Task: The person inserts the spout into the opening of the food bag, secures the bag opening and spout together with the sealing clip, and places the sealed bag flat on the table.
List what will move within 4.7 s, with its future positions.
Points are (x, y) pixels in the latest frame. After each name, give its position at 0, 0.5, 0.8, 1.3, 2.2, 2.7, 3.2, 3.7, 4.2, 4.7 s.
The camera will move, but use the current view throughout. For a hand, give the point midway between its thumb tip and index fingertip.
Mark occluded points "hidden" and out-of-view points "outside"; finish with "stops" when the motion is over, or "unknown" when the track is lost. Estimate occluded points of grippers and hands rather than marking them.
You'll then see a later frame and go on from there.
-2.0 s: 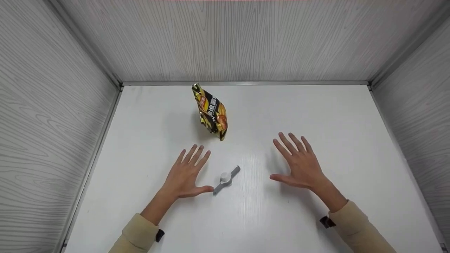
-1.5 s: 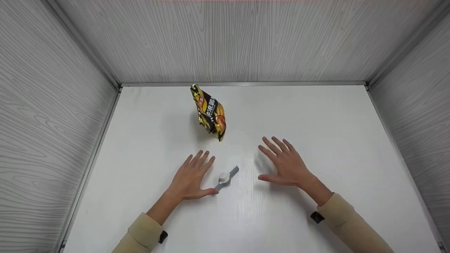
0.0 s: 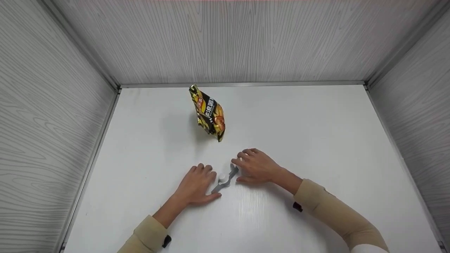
gray sealing clip: (225, 183) (225, 183) (225, 182) (225, 180) (229, 177) (231, 176) (234, 175) stops
white plastic spout with cap: (223, 178) (223, 177) (223, 176) (223, 174) (227, 172) (230, 171) (233, 171) stops
left hand: (214, 181) (214, 181) (213, 181) (214, 179) (220, 173) (225, 169) (229, 169) stops
right hand: (231, 168) (232, 170) (233, 169) (236, 168) (242, 163) (244, 164) (246, 164) stops

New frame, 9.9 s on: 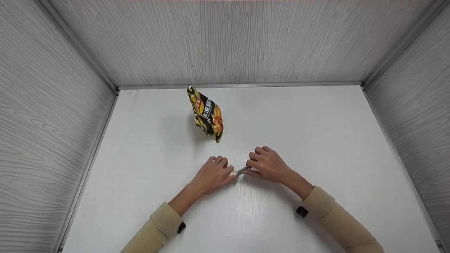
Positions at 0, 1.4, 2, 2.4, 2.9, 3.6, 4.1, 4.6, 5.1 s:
white plastic spout with cap: (233, 173) (231, 169) (228, 170) (230, 169) (224, 169) (214, 169) (210, 168) (206, 169) (205, 169)
left hand: (229, 170) (226, 167) (224, 166) (226, 165) (219, 166) (210, 166) (206, 165) (202, 166) (201, 165)
right hand: (244, 166) (243, 165) (241, 170) (241, 170) (245, 170) (248, 168) (250, 166) (247, 162) (236, 152)

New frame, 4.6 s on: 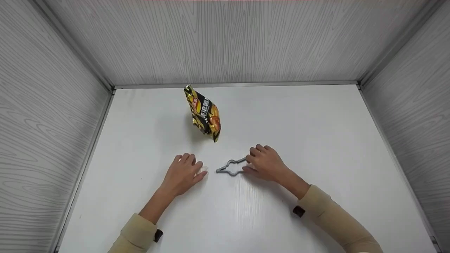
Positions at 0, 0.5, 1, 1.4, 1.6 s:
right hand: (245, 161) (233, 151) (223, 142) (213, 138) (208, 135)

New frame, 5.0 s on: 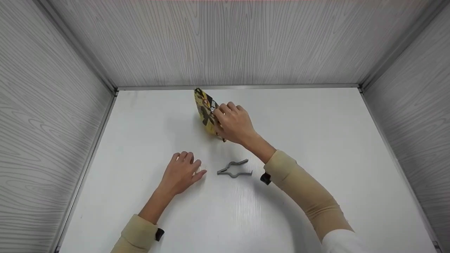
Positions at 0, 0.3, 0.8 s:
right hand: (214, 113) (217, 111) (223, 112)

